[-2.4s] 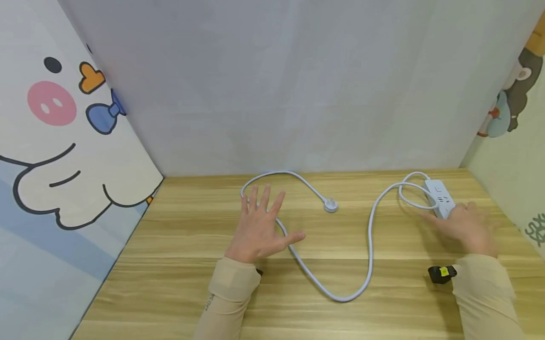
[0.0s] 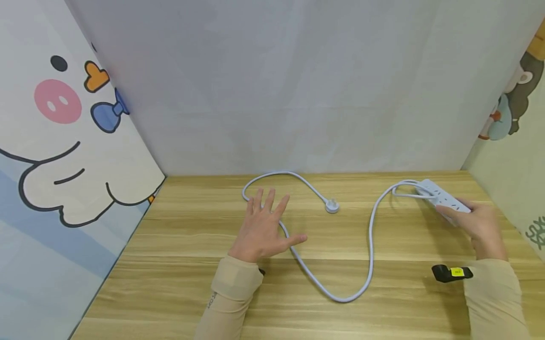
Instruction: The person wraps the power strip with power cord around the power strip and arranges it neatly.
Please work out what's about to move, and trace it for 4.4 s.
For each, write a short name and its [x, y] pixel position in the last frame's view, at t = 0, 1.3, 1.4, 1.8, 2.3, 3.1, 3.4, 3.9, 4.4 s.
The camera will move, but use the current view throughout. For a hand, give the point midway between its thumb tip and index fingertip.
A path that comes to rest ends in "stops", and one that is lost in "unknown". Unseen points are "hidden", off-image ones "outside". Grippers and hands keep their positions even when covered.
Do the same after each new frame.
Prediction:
white power strip with cord: [446, 200] [410, 164] [404, 167] [387, 176] [380, 179] [419, 153] [417, 149] [452, 141] [481, 138]
left hand: [292, 212] [282, 204] [282, 203] [289, 191] [287, 189] [253, 177] [249, 175] [223, 171] [231, 181]
right hand: [432, 199] [410, 181] [406, 182] [389, 192] [385, 194] [416, 174] [416, 172] [446, 170] [468, 169]

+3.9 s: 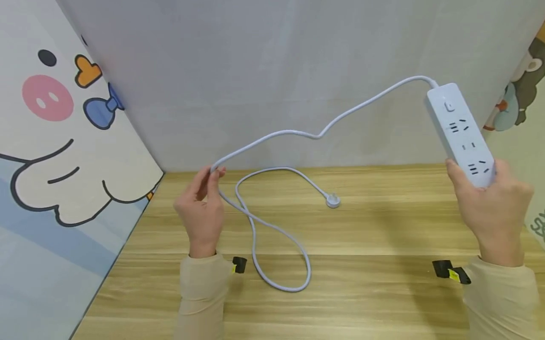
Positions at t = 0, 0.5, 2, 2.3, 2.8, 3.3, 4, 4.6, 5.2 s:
white power strip with cord: [461, 135] [490, 132] [454, 133] [453, 132] [460, 131] [483, 130] [446, 139] [445, 137] [404, 159]
left hand: [221, 168] [229, 178] [293, 208] [289, 197] [308, 241] [273, 195] [263, 183] [300, 249] [322, 258]
right hand: [451, 164] [474, 163] [440, 162] [437, 162] [442, 158] [461, 157] [437, 164] [427, 161] [404, 185]

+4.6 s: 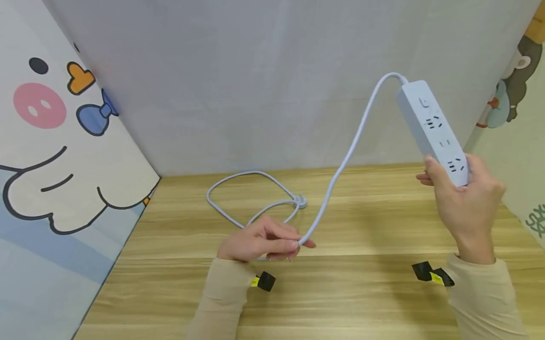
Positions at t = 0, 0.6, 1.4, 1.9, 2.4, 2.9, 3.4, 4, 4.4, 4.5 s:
white power strip with cord: [436, 133] [397, 156] [368, 239] [365, 190] [387, 159] [405, 150] [390, 191] [360, 262] [349, 221] [349, 214]
left hand: [296, 249] [320, 257] [278, 195] [301, 205] [317, 237] [309, 238] [292, 224] [286, 204] [294, 203] [299, 204]
right hand: [420, 157] [398, 181] [379, 245] [367, 203] [384, 181] [397, 173] [394, 203] [375, 261] [356, 230] [354, 225]

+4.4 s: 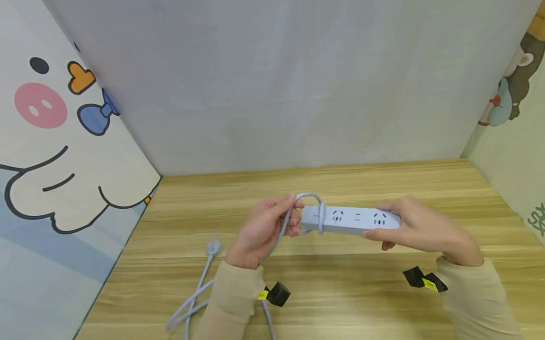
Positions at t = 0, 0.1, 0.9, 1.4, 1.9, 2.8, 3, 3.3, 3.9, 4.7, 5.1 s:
white power strip with cord: [351, 220] [350, 213] [360, 176] [375, 160] [384, 160] [364, 265] [364, 243] [353, 220] [363, 177] [381, 163] [405, 156]
left hand: [296, 202] [300, 203] [323, 212] [327, 221] [326, 225] [304, 225] [306, 213] [311, 210] [313, 224] [283, 197] [281, 195]
right hand: [357, 229] [356, 223] [365, 196] [370, 179] [383, 179] [380, 258] [374, 246] [358, 230] [369, 195] [385, 182] [403, 173]

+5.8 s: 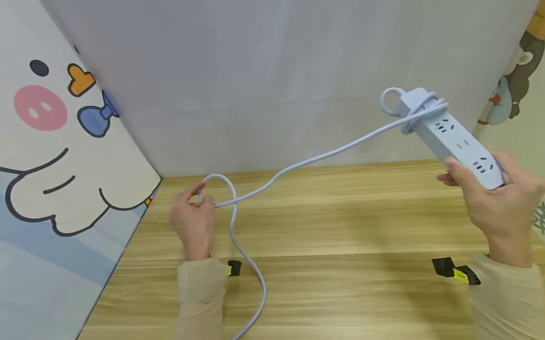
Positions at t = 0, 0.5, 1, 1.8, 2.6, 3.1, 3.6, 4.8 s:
white power strip with cord: [451, 139] [432, 147] [404, 155] [441, 133] [415, 145] [391, 182] [366, 271] [372, 167]
left hand: [206, 189] [232, 205] [304, 200] [306, 237] [295, 222] [296, 227] [290, 216] [331, 233]
right hand: [439, 162] [423, 168] [401, 171] [426, 156] [415, 164] [399, 192] [380, 261] [374, 184]

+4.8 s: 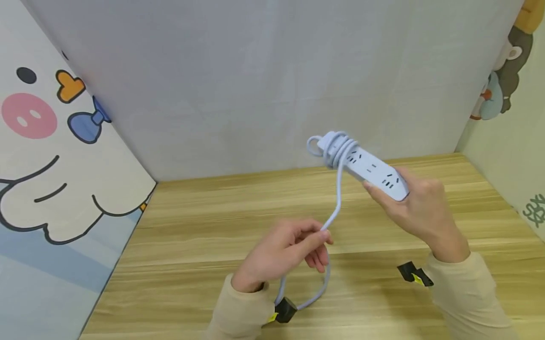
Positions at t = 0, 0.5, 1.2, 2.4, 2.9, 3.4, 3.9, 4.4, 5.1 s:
white power strip with cord: [364, 166] [415, 138] [431, 132] [369, 190] [351, 277] [341, 247] [341, 198] [351, 186] [354, 186]
left hand: [324, 233] [310, 236] [286, 207] [291, 216] [286, 206] [270, 202] [289, 211] [292, 197] [293, 208]
right hand: [367, 183] [406, 158] [420, 155] [378, 201] [369, 271] [346, 251] [348, 211] [358, 198] [356, 199]

